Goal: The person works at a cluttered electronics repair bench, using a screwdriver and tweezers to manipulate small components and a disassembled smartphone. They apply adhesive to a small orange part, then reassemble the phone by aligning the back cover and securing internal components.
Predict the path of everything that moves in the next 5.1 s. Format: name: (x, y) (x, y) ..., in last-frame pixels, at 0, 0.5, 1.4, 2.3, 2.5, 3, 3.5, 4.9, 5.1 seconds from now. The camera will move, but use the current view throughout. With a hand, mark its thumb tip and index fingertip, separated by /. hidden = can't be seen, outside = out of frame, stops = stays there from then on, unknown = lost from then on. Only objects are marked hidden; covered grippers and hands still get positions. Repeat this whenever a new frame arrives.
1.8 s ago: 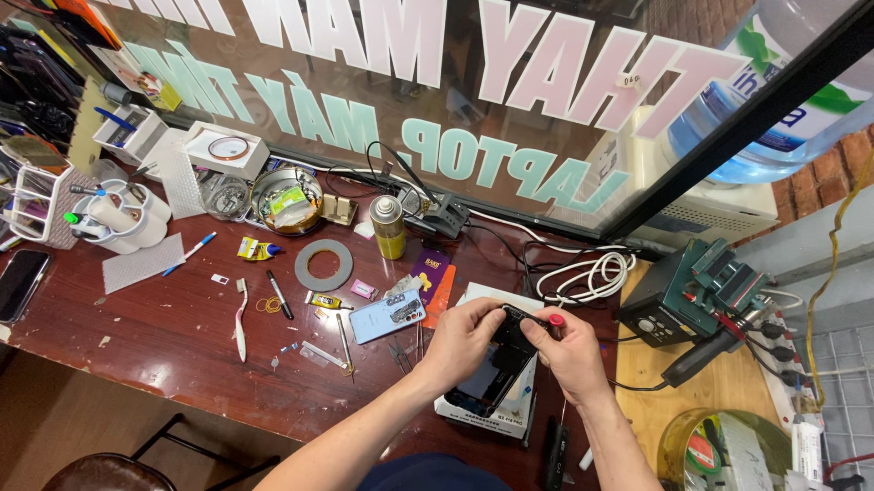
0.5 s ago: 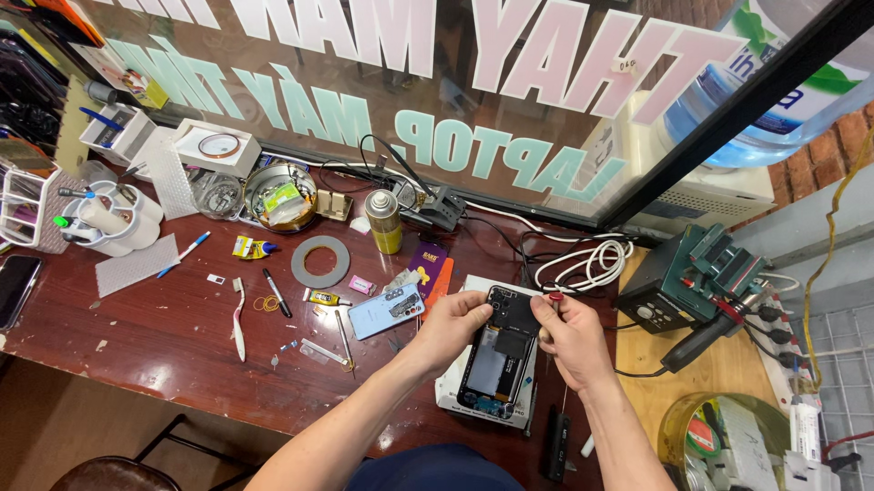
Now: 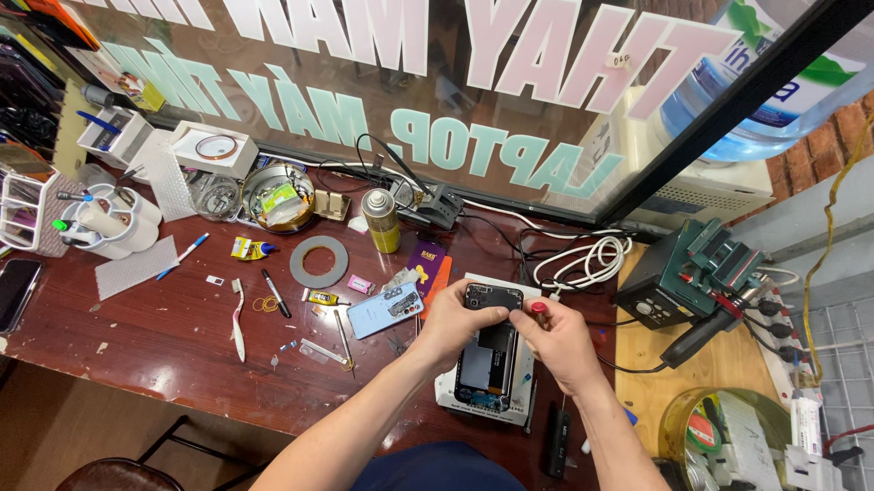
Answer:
disassembled black smartphone: (488, 348) (502, 334) (523, 351) (511, 339) (502, 338) (499, 341) (493, 349) (503, 338) (503, 338)
red-capped precision screwdriver: (537, 310) (554, 319) (570, 300) (565, 300) (555, 302) (555, 306) (550, 309) (557, 332) (571, 336)
left hand: (505, 311)/(499, 295) (517, 328)/(505, 318) (504, 340)/(539, 306) (493, 298)/(508, 299) (506, 310)/(504, 300) (501, 309)/(499, 302) (489, 286)/(499, 297) (390, 310)/(387, 307) (385, 307)/(382, 301)
right hand: (518, 312)/(517, 320) (524, 320)/(525, 314) (563, 294)/(547, 294) (534, 296)/(538, 305) (532, 300)/(533, 313) (535, 299)/(536, 317) (526, 306)/(529, 315) (540, 323)/(546, 325) (554, 327)/(559, 328)

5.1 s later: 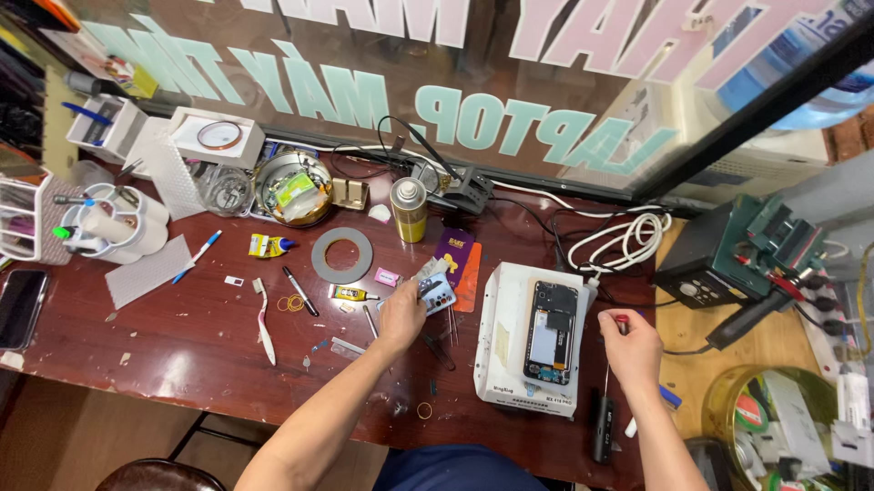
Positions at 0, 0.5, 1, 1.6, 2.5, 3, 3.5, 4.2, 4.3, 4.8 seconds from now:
red-capped precision screwdriver: (621, 323) (601, 340) (584, 371) (584, 371) (583, 374) (592, 376) (599, 366) (585, 368) stops
small black phone speaker module: (429, 288) (561, 349) (552, 373) (551, 374) (554, 379) (561, 379) (573, 379) (554, 377) stops
left hand: (419, 301)/(416, 295) (534, 354)/(537, 347) (526, 355)/(526, 351) (528, 360)/(525, 359) (532, 363)/(523, 366) (531, 361)/(526, 356) (547, 371)/(541, 343) (531, 357)/(525, 357) (530, 358)/(522, 356) (524, 360)/(519, 360)
right hand: (604, 315)/(607, 315) (573, 344)/(571, 340) (564, 373)/(567, 364) (560, 373)/(569, 369) (562, 370)/(565, 373) (573, 373)/(572, 374) (574, 364)/(574, 359) (564, 368)/(568, 372) stops

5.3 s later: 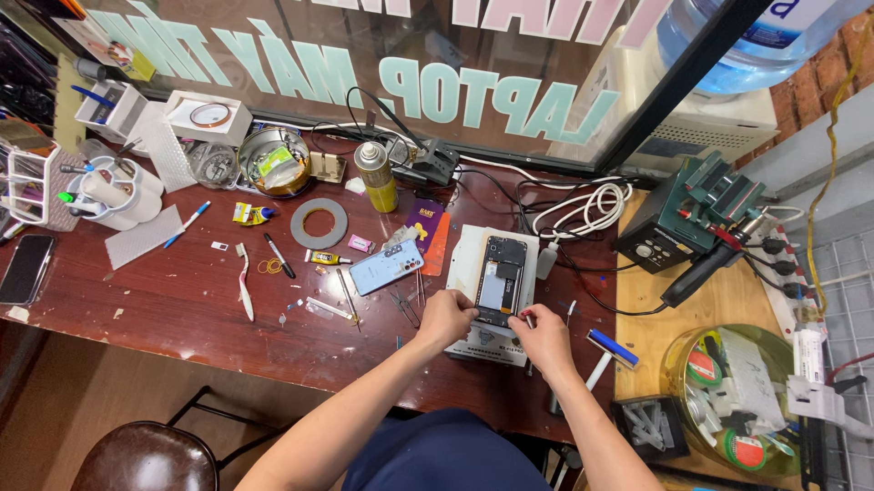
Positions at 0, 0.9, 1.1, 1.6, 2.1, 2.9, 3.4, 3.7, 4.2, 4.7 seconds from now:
disassembled black smartphone: (500, 281) (504, 280) (509, 276) (533, 270) (543, 290) (509, 270) (501, 279) (497, 280) (497, 289) (497, 289)
red-capped precision screwdriver: (529, 321) (537, 318) (548, 304) (585, 288) (602, 314) (543, 302) (532, 307) (523, 307) (530, 297) (533, 289)
left hand: (476, 312)/(470, 314) (486, 305)/(479, 310) (491, 301)/(484, 285) (516, 284)/(515, 265) (519, 298)/(516, 280) (487, 307)/(490, 279) (486, 312)/(479, 300) (477, 313)/(470, 299) (374, 265)/(374, 263) (376, 271)/(376, 264)
right hand: (512, 321)/(521, 322) (512, 316)/(524, 323) (523, 305)/(531, 293) (553, 281)/(557, 262) (554, 304)/(564, 286) (519, 302)/(518, 305) (512, 306)/(521, 311) (506, 309)/(521, 313) (514, 293)/(525, 292) (518, 284)/(526, 283)

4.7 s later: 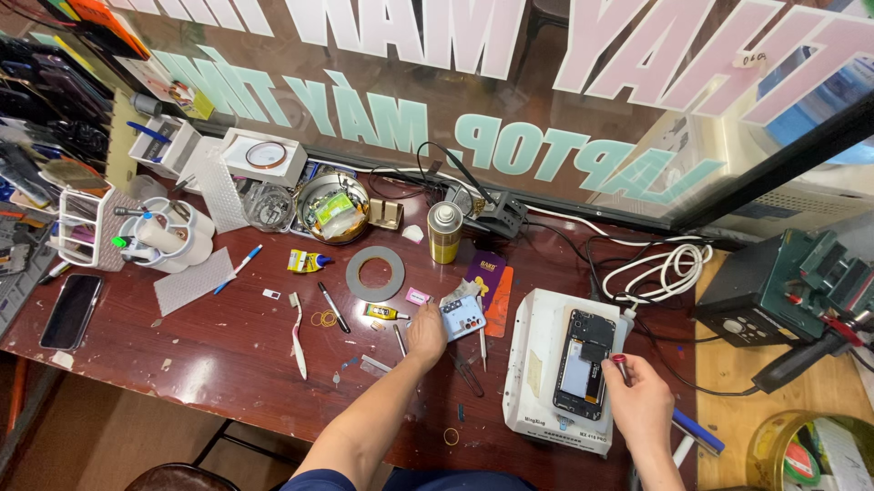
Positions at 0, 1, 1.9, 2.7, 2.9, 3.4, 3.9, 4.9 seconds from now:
red-capped precision screwdriver: (623, 368) (656, 330) (652, 331) (608, 306) (605, 308) (602, 313) (599, 313) (592, 312)
left hand: (435, 322)/(435, 314) (576, 332)/(581, 316) (578, 334)/(583, 316) (566, 335)/(603, 300) (565, 334)/(598, 302) (563, 336)/(592, 304) (454, 314)/(454, 296) (445, 315)/(445, 312)
right hand: (606, 362)/(612, 359) (662, 329)/(687, 293) (658, 329)/(676, 293) (607, 312)/(607, 289) (605, 316)/(605, 295) (605, 319)/(601, 302) (585, 311)/(596, 302) (589, 316)/(590, 305)

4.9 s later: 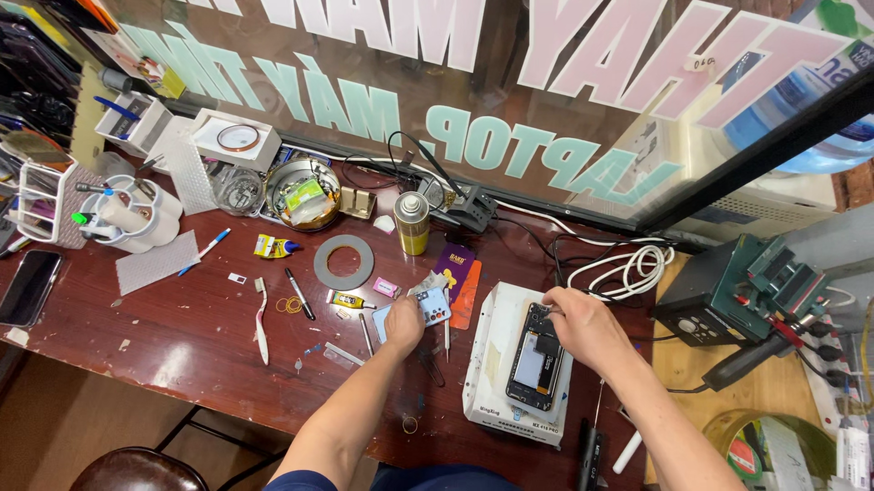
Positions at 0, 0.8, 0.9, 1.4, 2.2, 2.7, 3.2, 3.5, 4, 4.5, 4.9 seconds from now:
red-capped precision screwdriver: (550, 310) (576, 321) (581, 326) (585, 329) (543, 307) (538, 310) hidden hidden hidden hidden hidden
left hand: (415, 310)/(416, 307) (504, 313)/(507, 301) (512, 315)/(517, 304) (514, 316)/(519, 306) (507, 335)/(536, 308) (506, 337)/(537, 304) (503, 343)/(530, 314) (471, 322)/(470, 307) (422, 305)/(423, 299) (432, 301)/(433, 297) (447, 299)/(441, 295)
right hand: (548, 314)/(549, 302) (571, 316)/(570, 298) (577, 319)/(576, 302) (577, 323)/(577, 305) (553, 314)/(542, 294) (548, 312)/(538, 294) (531, 312)/(537, 300) (536, 319)/(541, 308) (535, 318)/(540, 297) stops

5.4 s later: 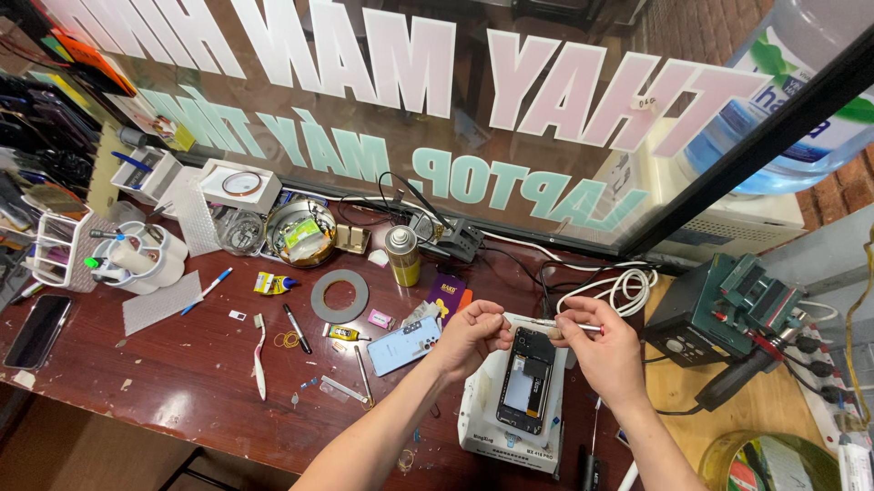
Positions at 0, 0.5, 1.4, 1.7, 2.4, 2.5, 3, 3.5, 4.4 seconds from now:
red-capped precision screwdriver: (565, 325) (560, 331) (552, 328) (539, 312) (529, 314) (530, 314) (529, 316) (529, 315) hidden
left hand: (497, 316)/(499, 311) (492, 325)/(492, 318) (504, 325)/(506, 318) (504, 334)/(529, 313) (505, 340)/(524, 317) (505, 341)/(524, 317) (509, 344)/(525, 316) (511, 341)/(524, 317) (528, 393)/(515, 350)
right hand: (565, 322)/(566, 303) (553, 327)/(554, 305) (551, 333)/(547, 303) (543, 321)/(535, 295) (535, 319)/(524, 294) (531, 321)/(521, 298) (534, 322)/(524, 299) (532, 320)/(524, 300) (521, 317)/(523, 302)

